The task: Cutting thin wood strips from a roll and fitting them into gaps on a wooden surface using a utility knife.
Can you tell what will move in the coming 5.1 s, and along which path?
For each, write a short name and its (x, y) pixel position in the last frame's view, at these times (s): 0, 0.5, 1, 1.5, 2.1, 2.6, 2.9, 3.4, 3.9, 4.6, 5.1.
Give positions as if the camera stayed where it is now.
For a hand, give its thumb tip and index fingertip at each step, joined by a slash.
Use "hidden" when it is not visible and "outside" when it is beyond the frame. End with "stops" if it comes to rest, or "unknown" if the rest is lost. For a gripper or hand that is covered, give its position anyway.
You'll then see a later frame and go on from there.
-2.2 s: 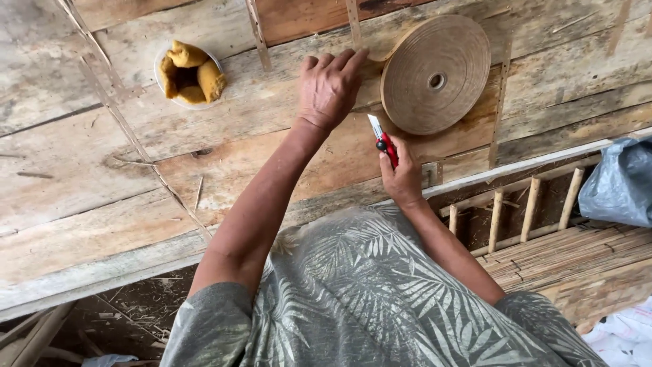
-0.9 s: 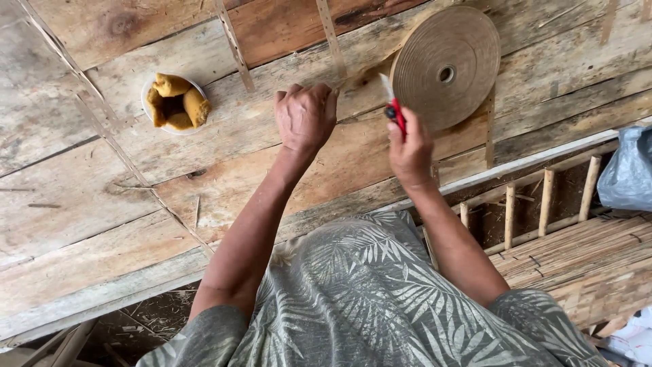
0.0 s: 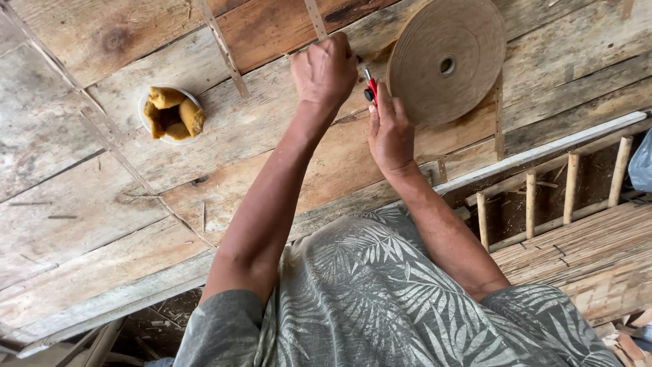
red utility knife: (372, 89) (374, 97) (379, 107) (384, 116) (391, 127) stops
short perforated brown tape strip: hidden hidden (354, 68) (351, 79) (274, 145) (240, 136) (172, 148) hidden hidden hidden hidden
left hand: (337, 49)/(346, 63) (340, 54)/(347, 62) (348, 56)/(350, 63) (344, 85)/(341, 80) (269, 158)/(258, 130) (229, 172)/(214, 147) (129, 155)/(99, 135) (186, 124)/(143, 85) (170, 120)/(139, 86) (182, 119)/(156, 88) (190, 106)/(160, 95)
right hand: (374, 106)/(381, 82) (379, 118)/(386, 91) (383, 100)/(388, 72) (368, 79)/(367, 49) (290, 122)/(282, 128) (244, 121)/(248, 118) (171, 129)/(174, 130) (180, 111)/(180, 106) (178, 112)/(177, 106) (174, 101)/(177, 107) (167, 79)/(177, 87)

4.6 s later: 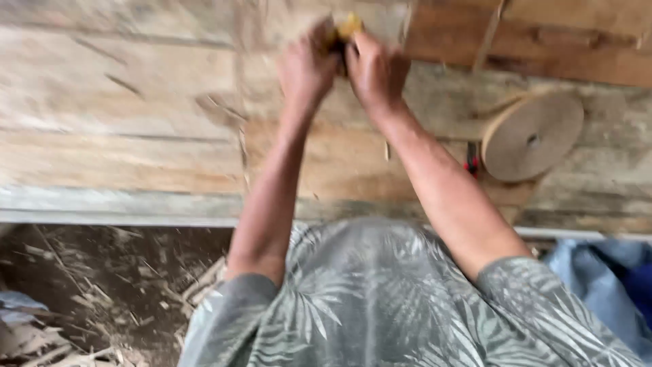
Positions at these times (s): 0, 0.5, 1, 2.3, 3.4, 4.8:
short perforated brown tape strip: hidden hidden (466, 54) (464, 152) (426, 137) hidden
left hand: (334, 59)/(329, 17) (351, 53)/(328, 26) (360, 51)/(329, 19) (388, 165)/(375, 130) (387, 146)/(390, 123) (402, 149)/(415, 126)
right hand: (353, 40)/(353, 48) (365, 19)/(371, 32) (498, 72)/(503, 76) (477, 166)/(477, 164) (437, 146)/(437, 149) (404, 161)/(418, 138)

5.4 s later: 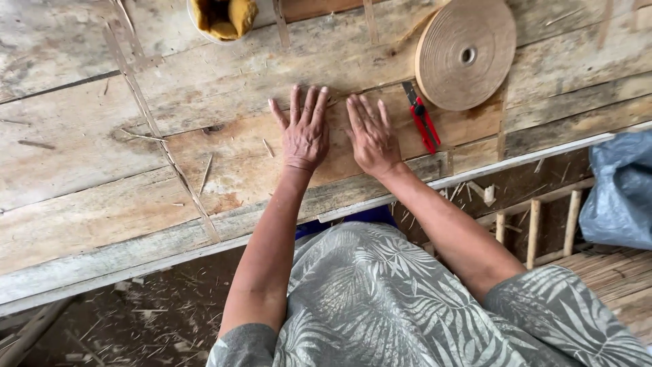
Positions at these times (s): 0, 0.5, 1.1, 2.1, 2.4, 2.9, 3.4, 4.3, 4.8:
red utility knife: (421, 116) (421, 116) (416, 102) outside (275, 34) outside (195, 1) (211, 7) (225, 0)
plastic cup with yellow sponge: (223, 16) (223, 16) (223, 16) (231, 18) (241, 71) (245, 84) stops
left hand: (325, 119)/(328, 86) (340, 120)/(339, 93) (277, 126)/(265, 103) (207, 23)/(210, 11) (204, 63)/(214, 53) outside outside outside outside
right hand: (345, 127)/(347, 97) (355, 133)/(357, 105) (412, 130)/(425, 110) outside (227, 18)/(228, 22) outside outside outside outside

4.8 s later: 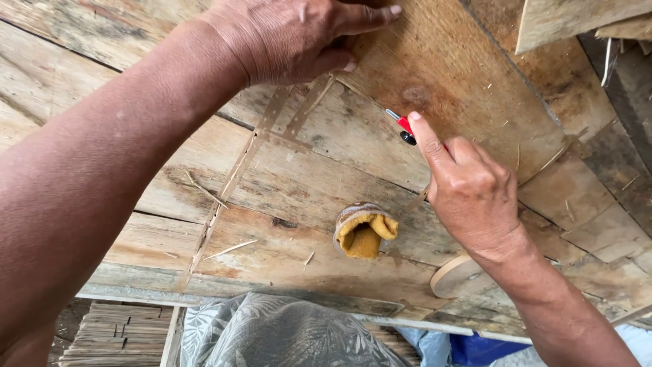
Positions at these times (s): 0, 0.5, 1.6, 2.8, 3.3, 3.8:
red utility knife: (405, 126) (429, 144) (390, 108) (409, 125) (422, 127) (419, 130)
right hand: (455, 149)/(414, 116) (472, 170)/(438, 135) (416, 130)/(400, 98) (464, 148)/(419, 115) (456, 153)/(432, 121) (442, 153)/(431, 122)

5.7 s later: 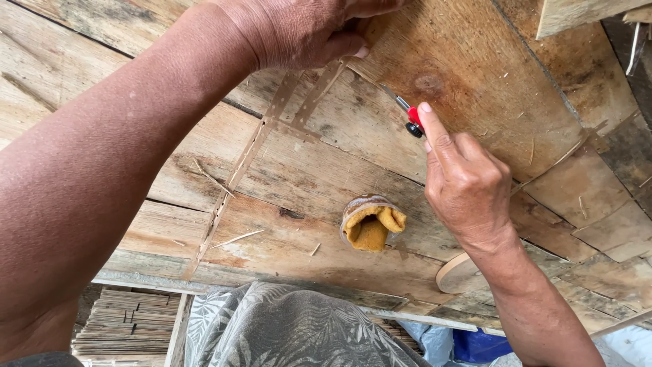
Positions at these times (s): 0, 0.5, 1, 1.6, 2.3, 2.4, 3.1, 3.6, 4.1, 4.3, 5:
red utility knife: (414, 116) (420, 114) (431, 127) (424, 122) (410, 111) (413, 113) (424, 118) (391, 68) (381, 61) (406, 113) (412, 125)
thin pale wood sliver: hidden hidden hidden hidden hidden hidden hidden (357, 74) (344, 80) (361, 120) (378, 131)
right hand: (434, 137)/(427, 108) (456, 141)/(432, 106) (457, 149)/(443, 119) (446, 143)/(440, 113) (437, 130)/(422, 103) (432, 135)/(426, 105) (450, 144)/(437, 107) (369, 97)/(386, 95) (347, 99)/(354, 94) (370, 144)/(376, 137) (416, 148)/(427, 110)

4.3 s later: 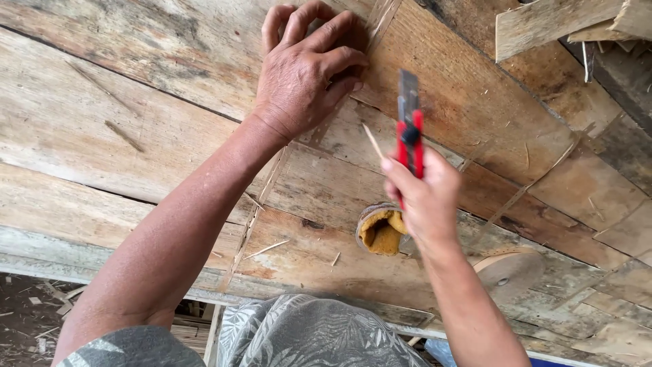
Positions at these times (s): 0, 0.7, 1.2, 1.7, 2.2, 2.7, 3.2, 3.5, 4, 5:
red utility knife: (411, 135) (415, 144) (391, 123) (384, 122) (401, 130) (431, 118) (431, 115) (433, 115) (421, 124) (389, 123)
thin pale wood sliver: (374, 143) (388, 150) hidden hidden hidden hidden hidden hidden hidden hidden
left hand: (359, 77)/(363, 64) (358, 64)/(359, 49) (358, 78)/(358, 57) (354, 75)/(358, 56) (357, 82)/(360, 54) (352, 80)/(350, 88) (361, 95)/(345, 104) (357, 90)/(355, 94) (335, 132)/(342, 133) (372, 69)/(371, 66)
right hand: (383, 162)/(387, 156) (421, 162)/(427, 130) (404, 142)/(400, 110) (402, 140)/(393, 111) (422, 150)/(411, 121) (429, 141)/(432, 117) (426, 136)/(431, 119) (428, 134)/(433, 119) (424, 138)/(423, 115) (398, 143)/(398, 114)

